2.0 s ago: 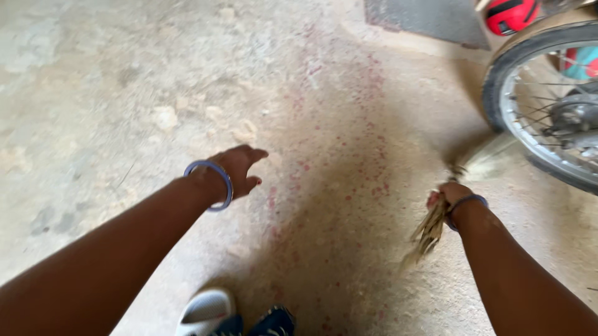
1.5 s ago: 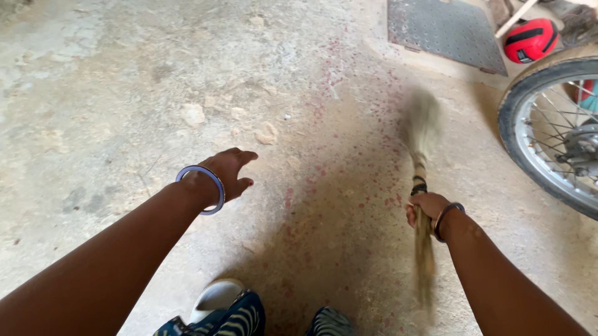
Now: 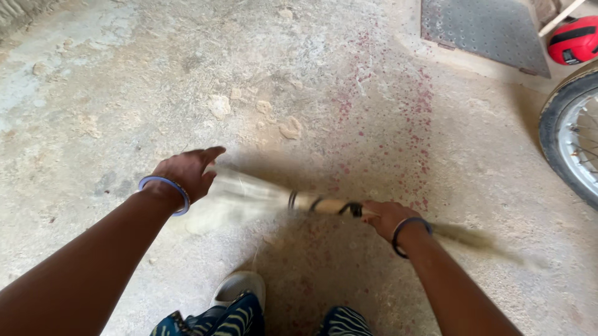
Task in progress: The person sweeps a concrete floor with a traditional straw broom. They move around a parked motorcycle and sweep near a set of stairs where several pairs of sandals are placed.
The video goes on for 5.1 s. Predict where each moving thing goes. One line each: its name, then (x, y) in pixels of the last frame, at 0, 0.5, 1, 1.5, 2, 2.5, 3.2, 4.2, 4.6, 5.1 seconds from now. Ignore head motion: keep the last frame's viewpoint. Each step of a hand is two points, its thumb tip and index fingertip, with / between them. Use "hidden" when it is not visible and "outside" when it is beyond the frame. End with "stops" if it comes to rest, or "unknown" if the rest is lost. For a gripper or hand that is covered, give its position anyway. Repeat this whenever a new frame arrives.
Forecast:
straw broom: (332, 205) (348, 178) (358, 184) (398, 163) (351, 200) (493, 216) (511, 223) (441, 157) (474, 101) (486, 158)
left hand: (213, 173)/(221, 147) (214, 183)/(217, 153) (207, 181)/(197, 180) (240, 178)/(241, 160) (267, 170)/(269, 153) (275, 169)/(278, 152) (296, 164)/(300, 148) (269, 146)/(280, 113) (269, 147)/(281, 115) (312, 118)/(310, 97)
right hand: (358, 219)/(357, 204) (381, 203)/(381, 198) (364, 224)/(367, 204) (413, 212)/(419, 183) (374, 248)/(377, 215) (461, 230)/(474, 233) (482, 245)/(493, 245) (438, 185)/(449, 172) (485, 136)/(493, 122) (489, 195)/(495, 186)

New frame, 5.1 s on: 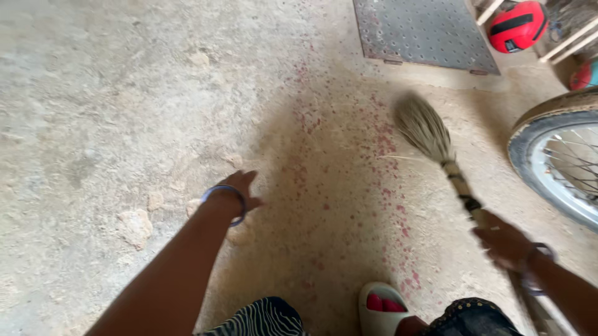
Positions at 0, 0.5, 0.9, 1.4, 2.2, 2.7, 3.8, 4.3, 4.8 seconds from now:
straw broom: (462, 189) (461, 151) (438, 148) (391, 144) (397, 158) (331, 169) (309, 159) (382, 161) (349, 160)
left hand: (261, 203)/(253, 171) (228, 209)/(219, 176) (210, 202)/(199, 168) (209, 194)/(197, 192) (210, 186)/(214, 161) (195, 200)/(183, 160) (199, 199)/(190, 161) (190, 203)/(179, 166) (187, 203)/(174, 164)
right hand: (475, 235)/(478, 220) (467, 185)/(470, 178) (429, 184)/(430, 173) (410, 189)/(410, 171) (416, 202)/(416, 179) (363, 209)/(354, 177) (358, 193)/(349, 164) (394, 209)/(395, 183) (386, 205)/(375, 181)

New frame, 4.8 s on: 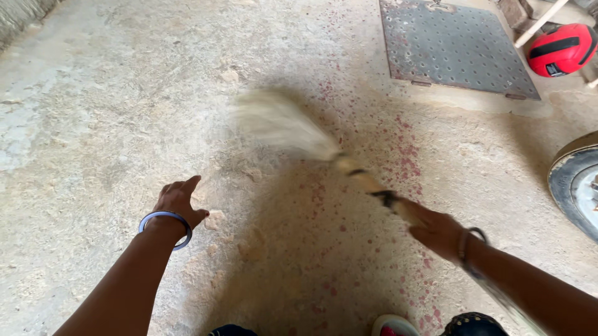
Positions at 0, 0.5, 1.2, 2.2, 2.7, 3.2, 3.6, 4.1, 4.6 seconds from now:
straw broom: (369, 184) (368, 209) (341, 195) (411, 102) (439, 111) (398, 84) (443, 86) (372, 69) (273, 113)
left hand: (206, 215)/(197, 177) (220, 213)/(212, 178) (205, 214)/(198, 183) (263, 145)/(256, 118) (294, 119)/(297, 94) (280, 84)/(287, 58) (266, 102)/(262, 78) (253, 111)/(248, 88) (235, 120)/(230, 116)
right hand: (406, 234)/(396, 207) (421, 249)/(407, 219) (386, 230)/(373, 197) (404, 139)/(401, 123) (433, 151)/(432, 146) (427, 110)/(425, 96) (423, 118)/(428, 113) (383, 100)/(383, 84) (321, 117)/(300, 107)

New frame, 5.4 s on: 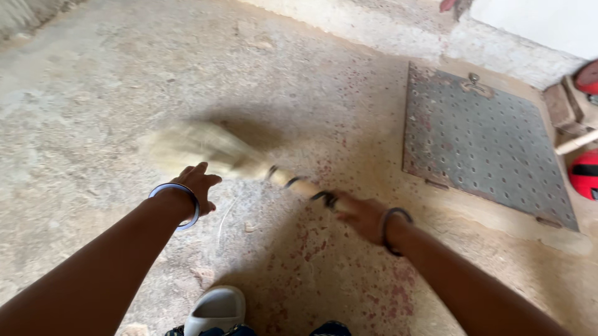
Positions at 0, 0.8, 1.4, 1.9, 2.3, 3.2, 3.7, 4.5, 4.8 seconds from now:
straw broom: (307, 189) (425, 164) (392, 154) (579, 177) (476, 147) (448, 115) (381, 98) (312, 102) (335, 136)
left hand: (212, 210)/(218, 179) (284, 178)/(293, 151) (265, 157)/(281, 133) (303, 141)/(294, 126) (330, 128)/(323, 115) (262, 105)/(256, 89) (264, 106)/(258, 90) (235, 100)/(226, 84) (243, 104)/(235, 87)
right hand: (339, 217)/(335, 192) (438, 199)/(446, 181) (409, 182)/(416, 167) (563, 199)/(574, 193) (458, 173)/(462, 166) (455, 143)/(459, 138) (401, 121)/(406, 114) (342, 134)/(340, 117) (356, 158)/(355, 141)

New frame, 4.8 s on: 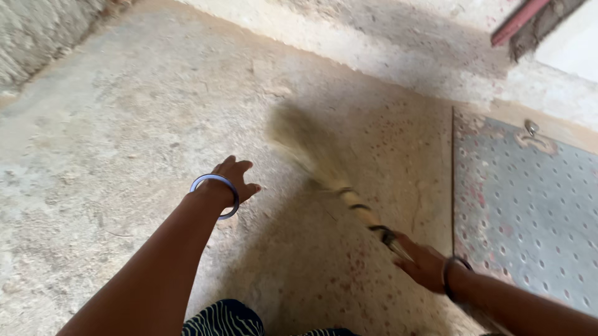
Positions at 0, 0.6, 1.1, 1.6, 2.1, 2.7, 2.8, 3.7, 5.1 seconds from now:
straw broom: (368, 217) (434, 183) (336, 199) (424, 159) (347, 143) (483, 68) (479, 80) (425, 53) (382, 45)
left hand: (259, 188)/(249, 162) (262, 182)/(253, 159) (250, 183)/(240, 160) (245, 177)/(235, 153) (255, 169)/(240, 145) (311, 94)/(295, 65) (315, 87)/(300, 57) (287, 74)/(275, 55) (250, 87)/(238, 67)
right hand: (396, 253)/(393, 225) (479, 210)/(476, 205) (365, 231)/(369, 213) (414, 180)/(415, 191) (349, 163)/(351, 168) (460, 86)/(461, 94) (461, 89)/(461, 97) (407, 70)/(411, 79) (381, 67)/(384, 69)

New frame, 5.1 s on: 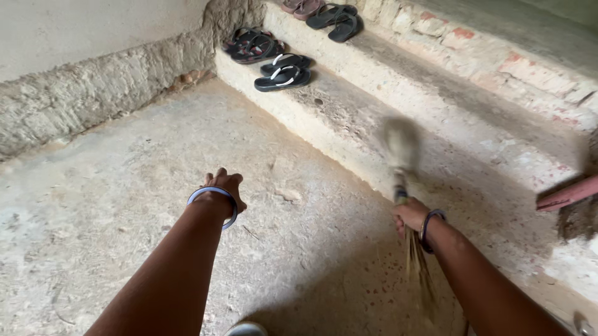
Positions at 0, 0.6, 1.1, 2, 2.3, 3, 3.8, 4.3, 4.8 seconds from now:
straw broom: (400, 189) (348, 173) (314, 160) (300, 203) (294, 220) (254, 256) (317, 208) (376, 185) (403, 161)
left hand: (242, 208)/(241, 183) (308, 189)/(288, 179) (290, 186)/(300, 164) (289, 220)/(295, 212) (250, 211)/(245, 209) (170, 237)/(165, 223) (230, 199)/(229, 185) (252, 169)/(252, 156) (280, 181)/(280, 167)
right hand: (395, 211)/(397, 213) (342, 203)/(349, 190) (386, 189)/(381, 184) (299, 210)/(296, 218) (281, 229)/(280, 236) (281, 266)/(276, 244) (330, 231)/(331, 210) (384, 209)/(387, 185) (417, 179)/(420, 158)

